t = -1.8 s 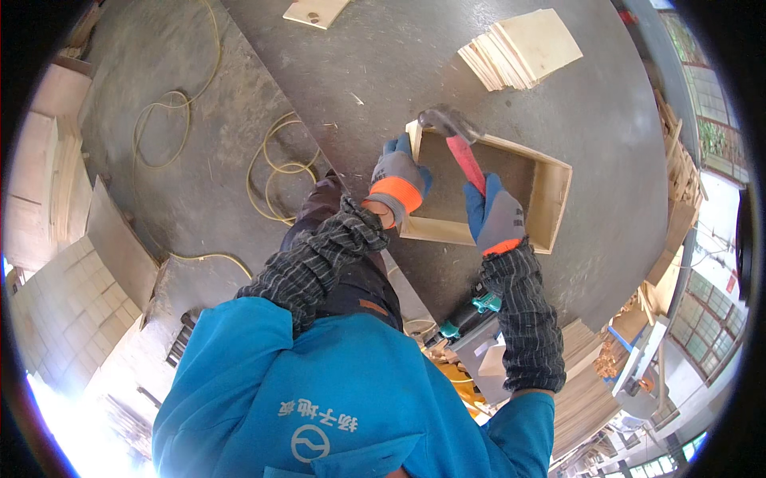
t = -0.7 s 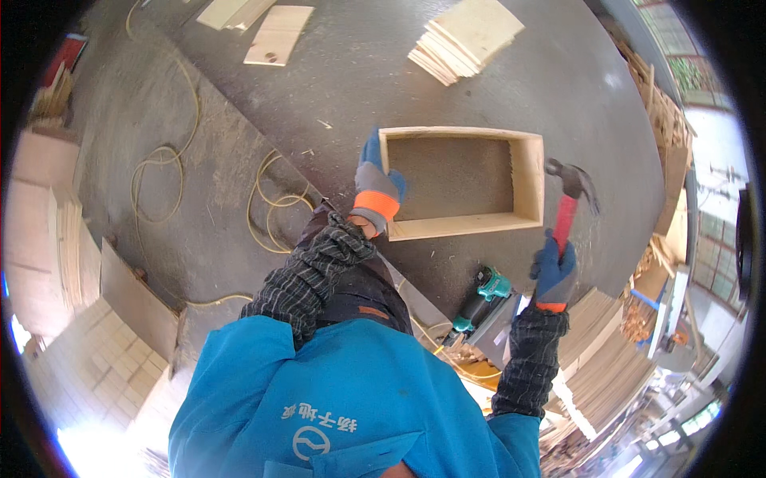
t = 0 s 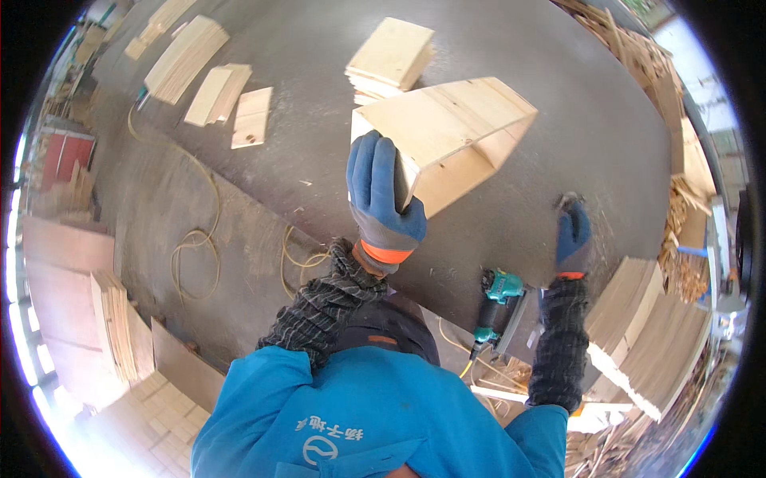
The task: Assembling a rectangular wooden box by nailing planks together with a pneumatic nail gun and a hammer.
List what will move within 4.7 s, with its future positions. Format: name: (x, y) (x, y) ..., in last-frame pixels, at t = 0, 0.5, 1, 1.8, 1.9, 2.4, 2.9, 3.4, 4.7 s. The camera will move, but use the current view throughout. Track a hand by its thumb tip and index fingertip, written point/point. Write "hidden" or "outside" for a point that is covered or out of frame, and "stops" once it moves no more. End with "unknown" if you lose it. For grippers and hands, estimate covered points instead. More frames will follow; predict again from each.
red-handled claw hammer: (570, 208) (575, 256) stops
rectangular wooden box frame: (440, 141) (487, 169) (490, 191) (491, 193) (492, 193) (494, 195) (487, 194) stops
teal pneumatic nail gun: (499, 307) (499, 307) (499, 307) (502, 294) (501, 293) (508, 301) (485, 345) (482, 339) (473, 332)
left hand: (399, 189)/(385, 138) (444, 248)/(431, 218) (427, 254)/(434, 243) (439, 264)/(462, 234) (440, 262)/(462, 235) (444, 266)/(467, 239) stops
right hand: (565, 219)/(577, 204) (467, 250)/(504, 218) (471, 281)/(486, 265) (484, 294)/(513, 287) (486, 297)/(519, 293) (497, 308)/(513, 306) (463, 358)/(472, 341) (455, 345)/(465, 328) (443, 336)/(453, 322)

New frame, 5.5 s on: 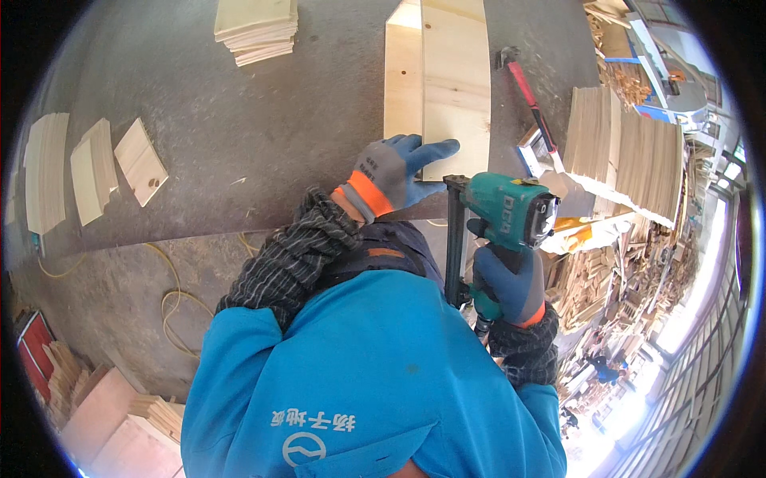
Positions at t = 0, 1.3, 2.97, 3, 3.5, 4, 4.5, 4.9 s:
teal pneumatic nail gun: (498, 228) (504, 224) (504, 186) stops
left hand: (437, 181)/(456, 145) (415, 134)/(410, 98) (403, 194)/(404, 176) (401, 194)/(403, 178) (385, 183)/(386, 166) (384, 182)/(386, 163) (382, 184)/(397, 165) (386, 185)/(397, 167)
right hand: (486, 254)/(480, 228) (491, 231)/(496, 227) (463, 188)/(479, 163) (464, 188)/(480, 164) (458, 187)/(467, 182) (452, 190)/(459, 196) (452, 189)/(457, 191) (451, 190)/(459, 196)

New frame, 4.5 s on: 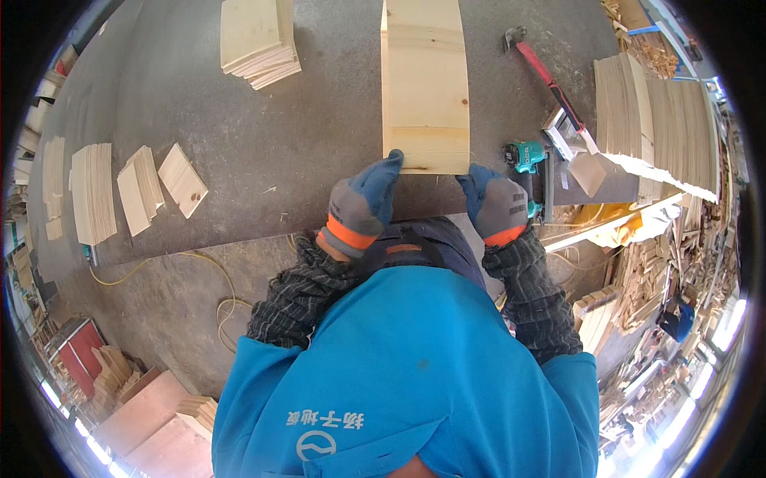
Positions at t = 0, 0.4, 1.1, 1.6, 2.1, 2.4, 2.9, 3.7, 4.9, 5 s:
teal pneumatic nail gun: (530, 172) (530, 172) (530, 172) (530, 172) (530, 172) (530, 172) (530, 172) (530, 172) (511, 231) (510, 229)
left hand: (391, 178)/(400, 158) (395, 180)/(401, 161) (391, 178)/(393, 164) (391, 178)/(395, 160) (393, 178)/(396, 160) (393, 179)/(395, 161) (399, 181)/(395, 161) (403, 180)/(394, 159) (409, 181)/(399, 164) (410, 181)/(400, 164)
right hand: (466, 178)/(473, 179) (465, 179)/(476, 185) (470, 185)/(475, 166) (462, 179)/(461, 165) (462, 184)/(461, 162) (459, 192)/(465, 160) (463, 191)/(468, 167) (502, 174)/(511, 154) (502, 255)/(499, 238) (499, 256)/(495, 240)

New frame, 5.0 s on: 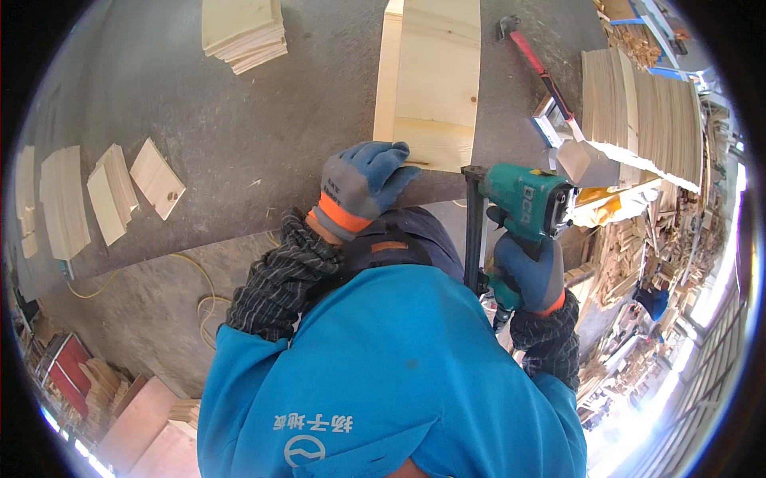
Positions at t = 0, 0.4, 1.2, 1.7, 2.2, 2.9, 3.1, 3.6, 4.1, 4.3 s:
teal pneumatic nail gun: (517, 221) (513, 223) (512, 220) (549, 229) (543, 212) (518, 183) stops
left hand: (412, 172)/(404, 155) (413, 175)/(405, 155) (416, 175)/(407, 156) (436, 170)/(427, 155) (445, 154)/(449, 134) (448, 75)/(424, 69) (450, 80)/(442, 83) stops
right hand: (506, 247)/(501, 231) (503, 248)/(496, 228) (502, 244)/(495, 220) (542, 247)/(536, 218) (531, 233)/(524, 214) (513, 208)/(507, 207) (509, 211)/(504, 208) (515, 210)/(506, 198) (513, 210)/(507, 193) (514, 209)/(507, 190)

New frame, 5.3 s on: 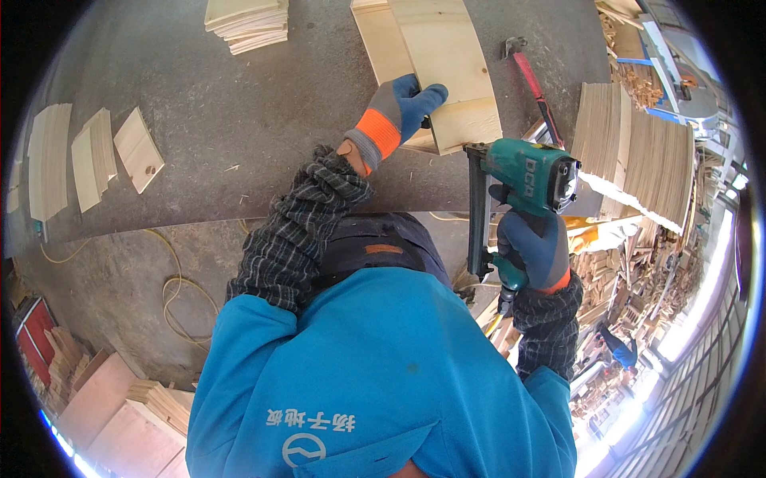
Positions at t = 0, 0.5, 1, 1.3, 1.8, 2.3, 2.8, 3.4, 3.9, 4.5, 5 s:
rectangular wooden box frame: (430, 72) (428, 69) (423, 72) (423, 73) (425, 74) (427, 74) (424, 56) (398, 95) (397, 96) (380, 111) (382, 118)
teal pneumatic nail gun: (517, 200) (529, 203) (511, 217) (508, 208) (507, 207) (508, 210) (530, 183) (513, 165) stops
left hand: (447, 87)/(443, 91) (443, 85)/(438, 92) (434, 100)/(424, 97) (440, 101)/(430, 99) (439, 102)/(428, 99) (439, 104)/(428, 101) (435, 99)/(430, 94) (302, 138)/(276, 120) (357, 165)/(337, 152) (302, 121)/(295, 107) (84, 202)/(72, 217)
right hand: (513, 218)/(498, 197) (521, 225)/(511, 201) (504, 237)/(492, 211) (496, 229)/(489, 210) (498, 227)/(489, 205) (498, 226)/(486, 210) (515, 192)/(520, 182) (484, 162)/(500, 153) (485, 80)/(503, 67) (468, 154)/(471, 140) (442, 164)/(467, 140)

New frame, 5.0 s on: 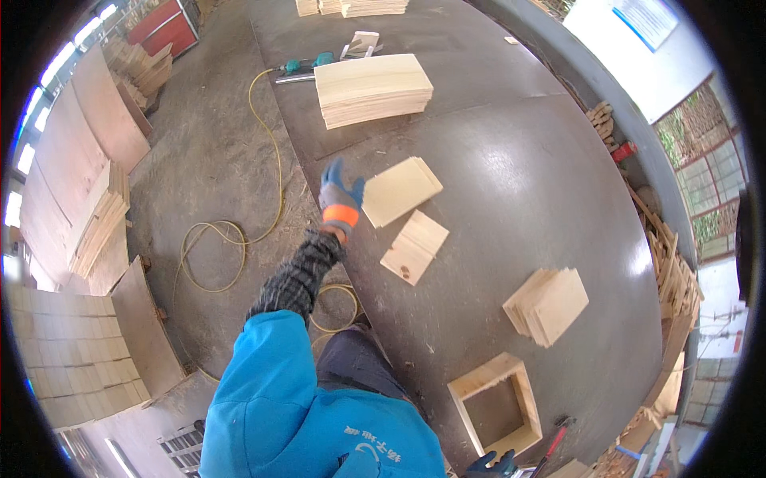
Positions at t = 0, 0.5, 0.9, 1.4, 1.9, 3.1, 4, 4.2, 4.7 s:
large thin plywood panel: (371, 79) (375, 80) (364, 80) (415, 85) (508, 388) (508, 413) (523, 405) stops
left hand: (362, 180)/(345, 161) (349, 124)/(323, 107) (355, 117)/(345, 121) (377, 120)/(383, 130) (463, 335)/(481, 324) (452, 398)/(459, 376) (482, 383)/(499, 369) (481, 375)/(496, 364) (484, 377)/(499, 371)
right hand: (493, 452)/(511, 452) (465, 447)/(488, 445) (469, 428)/(496, 425) (466, 456)/(480, 455) (540, 432)/(576, 428) (489, 465)/(509, 463) (502, 461)/(513, 453) stops

